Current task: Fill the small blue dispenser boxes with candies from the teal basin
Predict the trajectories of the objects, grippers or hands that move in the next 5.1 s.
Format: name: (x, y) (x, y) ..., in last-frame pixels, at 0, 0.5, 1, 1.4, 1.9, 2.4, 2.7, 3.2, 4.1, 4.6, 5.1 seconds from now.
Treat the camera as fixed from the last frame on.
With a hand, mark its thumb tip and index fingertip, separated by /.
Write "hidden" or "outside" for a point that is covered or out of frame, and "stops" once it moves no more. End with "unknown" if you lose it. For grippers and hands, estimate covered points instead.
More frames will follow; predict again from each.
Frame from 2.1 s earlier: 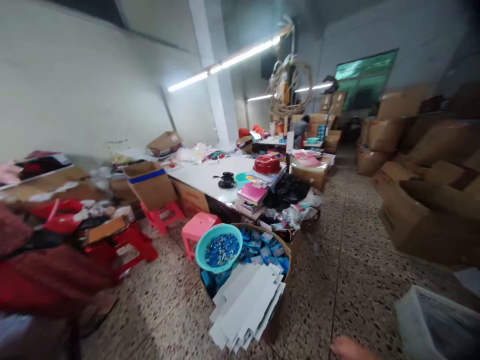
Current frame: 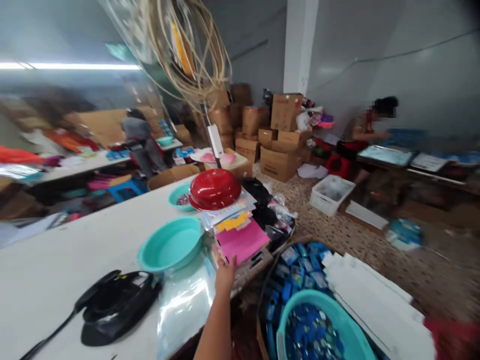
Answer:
shallow pink cardboard tray with white interior: hidden (238, 252) (282, 334) (293, 314) (285, 319) (309, 326) (291, 322) (294, 340) (313, 331) outside (314, 352)

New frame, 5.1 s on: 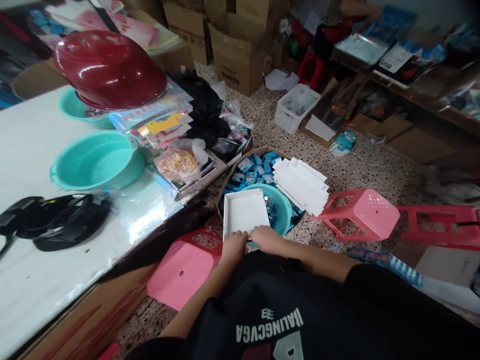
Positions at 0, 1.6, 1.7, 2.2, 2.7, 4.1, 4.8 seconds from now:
shallow pink cardboard tray with white interior: (246, 214) (224, 205) (234, 207) (240, 228) (230, 221) (242, 212) (186, 245)
left hand: (249, 245)/(245, 239) (203, 220)/(233, 212) (212, 220)/(238, 214) (227, 240)/(242, 233) (212, 231)/(229, 230) (254, 230)/(240, 230) (190, 264)/(184, 270)
right hand: (256, 241)/(254, 240) (218, 264)/(213, 247) (221, 263)/(217, 247) (223, 246)/(223, 237) (228, 263)/(224, 248) (253, 205)/(251, 205) (274, 214)/(275, 216)

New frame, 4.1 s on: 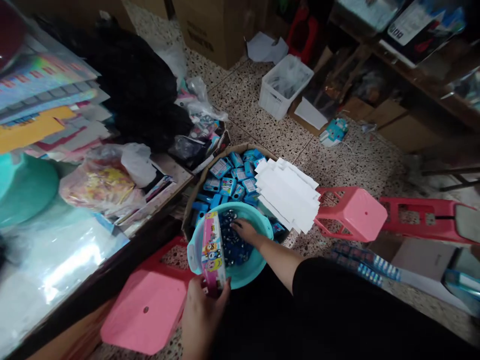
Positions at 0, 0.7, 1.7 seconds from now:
shallow pink cardboard tray with white interior: (212, 252) (130, 308) (175, 279)
left hand: (228, 281)/(209, 281) (135, 341)/(128, 348) (157, 311)/(158, 303)
right hand: (232, 224)/(230, 222) (258, 234)/(259, 235) unknown

